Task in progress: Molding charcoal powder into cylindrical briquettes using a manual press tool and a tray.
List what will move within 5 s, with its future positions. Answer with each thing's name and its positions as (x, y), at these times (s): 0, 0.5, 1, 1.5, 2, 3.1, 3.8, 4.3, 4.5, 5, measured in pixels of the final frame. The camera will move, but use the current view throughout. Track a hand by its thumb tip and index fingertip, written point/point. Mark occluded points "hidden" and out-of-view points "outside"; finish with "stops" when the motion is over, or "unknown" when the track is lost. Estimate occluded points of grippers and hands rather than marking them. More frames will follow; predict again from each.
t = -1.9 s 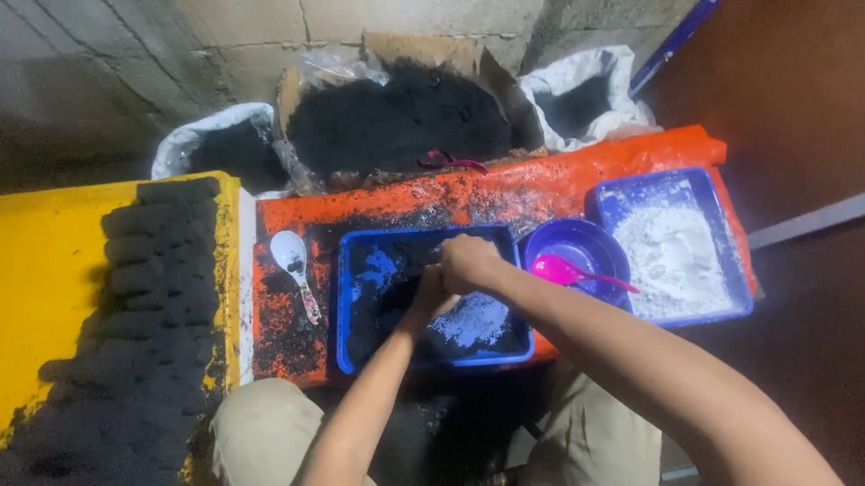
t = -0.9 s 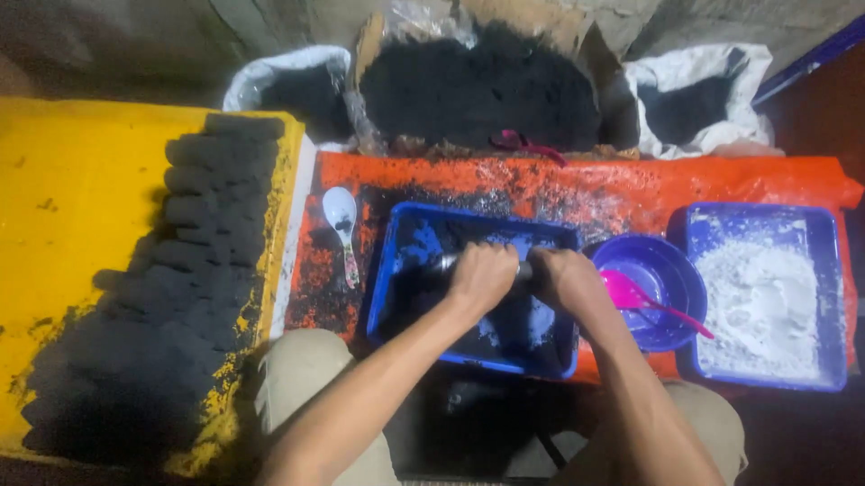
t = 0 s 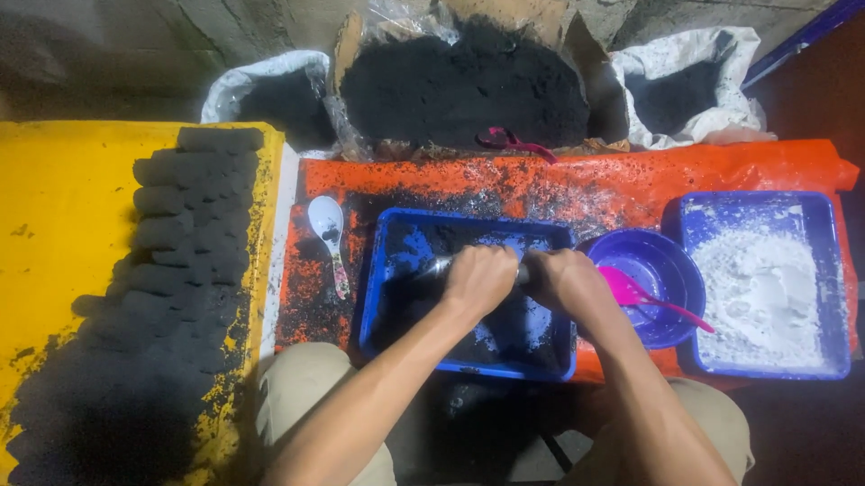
shiny metal tube mold: (478, 269) (480, 267) (483, 261) (476, 257) (475, 261) (480, 277) (502, 262) (509, 255) stops
dark plunger rod: hidden hidden hidden (523, 260) hidden (523, 290) (551, 272) (560, 268) (560, 266) (567, 267)
cylindrical charcoal briquette: hidden hidden (435, 258) (424, 254) (421, 255) (429, 266) (449, 250) (457, 241) stops
left hand: (499, 259)/(497, 269) (508, 261)/(508, 272) (504, 261)/(506, 265) (493, 250)/(491, 262) (496, 255)/(495, 269) (504, 273)/(502, 282) (517, 321)/(516, 327) (511, 320)/(515, 323) (526, 337)/(520, 337) (516, 346)/(517, 342)
right hand: (533, 282)/(534, 271) (527, 276)/(530, 272) (524, 273)/(526, 265) (532, 267)/(538, 255) (524, 274)/(533, 268) (515, 310)/(512, 295) (529, 293)/(529, 263) (530, 290)/(534, 253) (536, 287)/(538, 251) (541, 291)/(547, 255)

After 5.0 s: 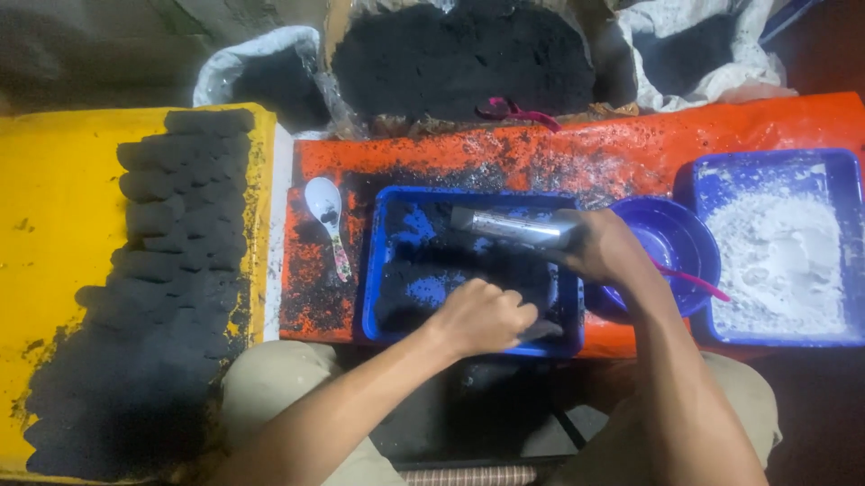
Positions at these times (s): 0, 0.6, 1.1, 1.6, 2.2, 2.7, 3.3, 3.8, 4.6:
left hand: (520, 320)/(520, 316) (442, 258)/(441, 188) (435, 248)/(460, 206) (430, 251)/(459, 212) (436, 251)/(459, 215) stops
right hand: (544, 263)/(550, 226) (546, 263)/(566, 227) (548, 272)/(570, 235) (543, 261)/(542, 221) (547, 264)/(546, 226) (550, 264)/(548, 228) (550, 263)/(546, 228) (558, 267)/(554, 231) (552, 266)/(548, 234)

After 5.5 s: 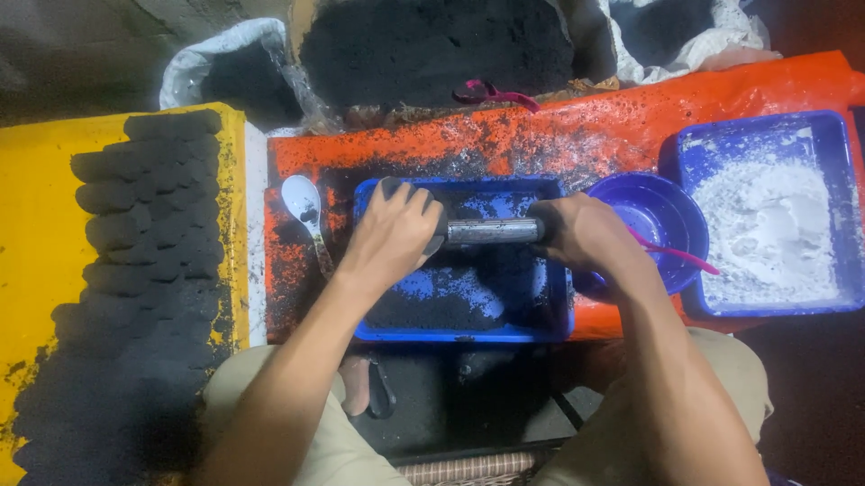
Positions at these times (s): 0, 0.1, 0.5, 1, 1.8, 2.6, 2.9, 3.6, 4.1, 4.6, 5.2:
shiny metal tube mold: (493, 231) (492, 230) (493, 231) (500, 225) (484, 241) (486, 242) (486, 242) (485, 244) (488, 245) (488, 246) (479, 259)
dark plunger rod: (546, 229) (546, 229) (547, 230) (554, 225) (527, 235) (526, 237) (525, 237) (526, 238) (526, 239) (528, 239) (528, 251)
cylindrical charcoal briquette: (435, 228) (435, 228) (436, 227) (424, 214) (450, 218) (460, 219) (461, 220) (456, 227) (463, 220) (454, 224) (401, 223)
left hand: (417, 243)/(432, 214) (419, 243)/(432, 214) (420, 243)/(434, 213) (416, 236)/(424, 191) (438, 256)/(476, 219) (453, 253)/(472, 210) (448, 257)/(466, 205) (435, 258)/(474, 212) (447, 255)/(468, 210) (447, 253)/(462, 202) (416, 245)/(413, 198)
right hand: (536, 256)/(535, 231) (538, 256)/(534, 230) (537, 255)/(532, 227) (540, 252)/(546, 231) (519, 258)/(523, 243) (524, 258)/(527, 245) (527, 260)/(528, 246) (526, 258)/(530, 246) (528, 258)/(529, 247) (529, 262)/(530, 250) (539, 271)/(537, 268)

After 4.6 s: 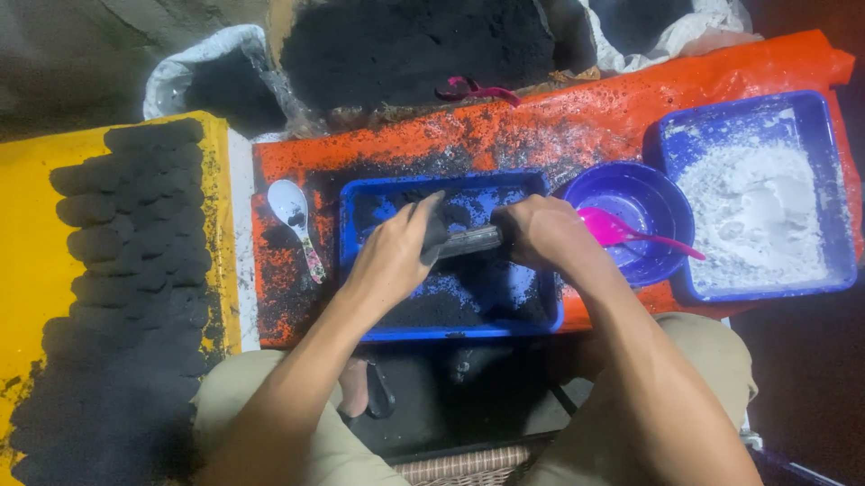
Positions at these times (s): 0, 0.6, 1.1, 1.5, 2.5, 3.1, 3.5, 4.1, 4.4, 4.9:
shiny metal tube mold: (468, 242) (462, 255) (463, 266) (465, 266) (461, 259) (461, 244) stops
dark plunger rod: (508, 234) (510, 245) (512, 259) (514, 260) (510, 254) (508, 239) stops
cylindrical charcoal briquette: (435, 221) (376, 231) (29, 316) (17, 317) outside (65, 115) (82, 127) (111, 141) stops
left hand: (427, 251)/(439, 199) (394, 244)/(388, 198) (107, 334)/(62, 263) (65, 333)/(41, 279) (38, 198)/outside (81, 142)/(71, 103) (99, 148)/(83, 115) (99, 149)/(98, 99) (81, 110)/(48, 81) (43, 98)/(27, 81)
right hand: (510, 256)/(512, 244) (520, 264)/(520, 262) (522, 270)/(521, 273) (516, 275)/(519, 275) (512, 265)/(515, 268) (504, 251)/(511, 255) (502, 250)/(506, 254) (507, 249)/(510, 247) (510, 245)/(513, 249) (516, 252)/(518, 245)

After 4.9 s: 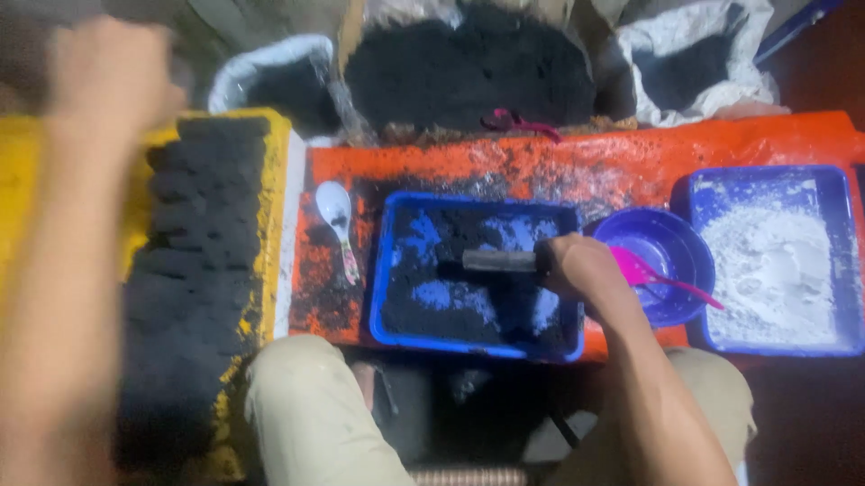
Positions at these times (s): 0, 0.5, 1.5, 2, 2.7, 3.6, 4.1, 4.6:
shiny metal tube mold: (500, 261) (491, 265) (445, 259) (442, 258) hidden hidden hidden hidden
dark plunger rod: (543, 262) (533, 269) (508, 264) (507, 259) (554, 238) (491, 261) (464, 270) hidden
left hand: (169, 85)/(157, 70) (467, 287)/(481, 247) (453, 283)/(463, 267) (455, 287)/(457, 273) (469, 252)/(472, 221) (485, 230)/(474, 205) (469, 192)/(467, 196) (484, 223)/(485, 239)
right hand: (549, 276)/(551, 270) (529, 291)/(523, 255) (534, 288)/(531, 264) (536, 276)/(535, 253) (560, 273)/(572, 269) (481, 274)/(478, 267) (477, 302)/(475, 273) (490, 238)/(495, 215)

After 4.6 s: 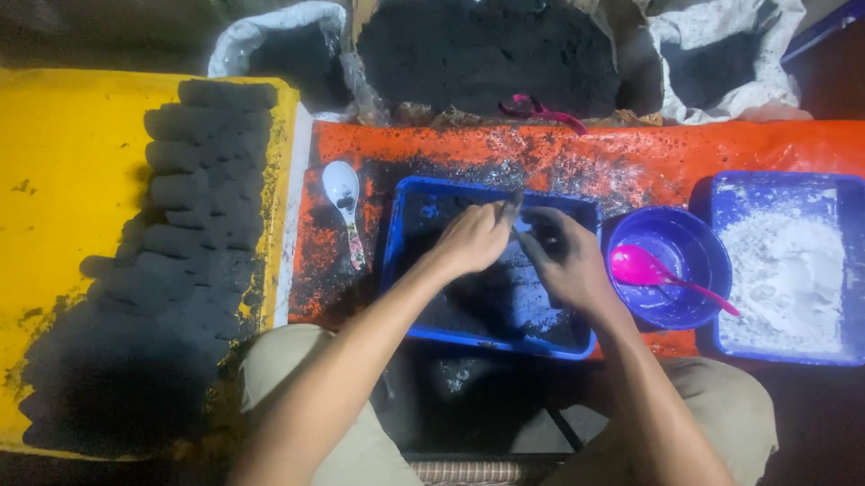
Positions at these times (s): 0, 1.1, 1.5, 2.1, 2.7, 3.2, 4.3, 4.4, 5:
left hand: (514, 222)/(510, 238) (496, 234)/(496, 235) (494, 230)/(487, 236) (492, 232)/(495, 232) (494, 223)/(486, 235) (491, 225)/(486, 237) (488, 228)/(482, 240) (483, 234)/(475, 241) (493, 225)/(498, 225)
right hand: (516, 237)/(523, 213) (513, 231)/(505, 236) (519, 264)/(506, 245) (509, 238)/(502, 240) (496, 241)/(494, 242) (500, 237)/(494, 241) (504, 253)/(500, 241) (500, 261)/(492, 245) (500, 246)/(493, 247)

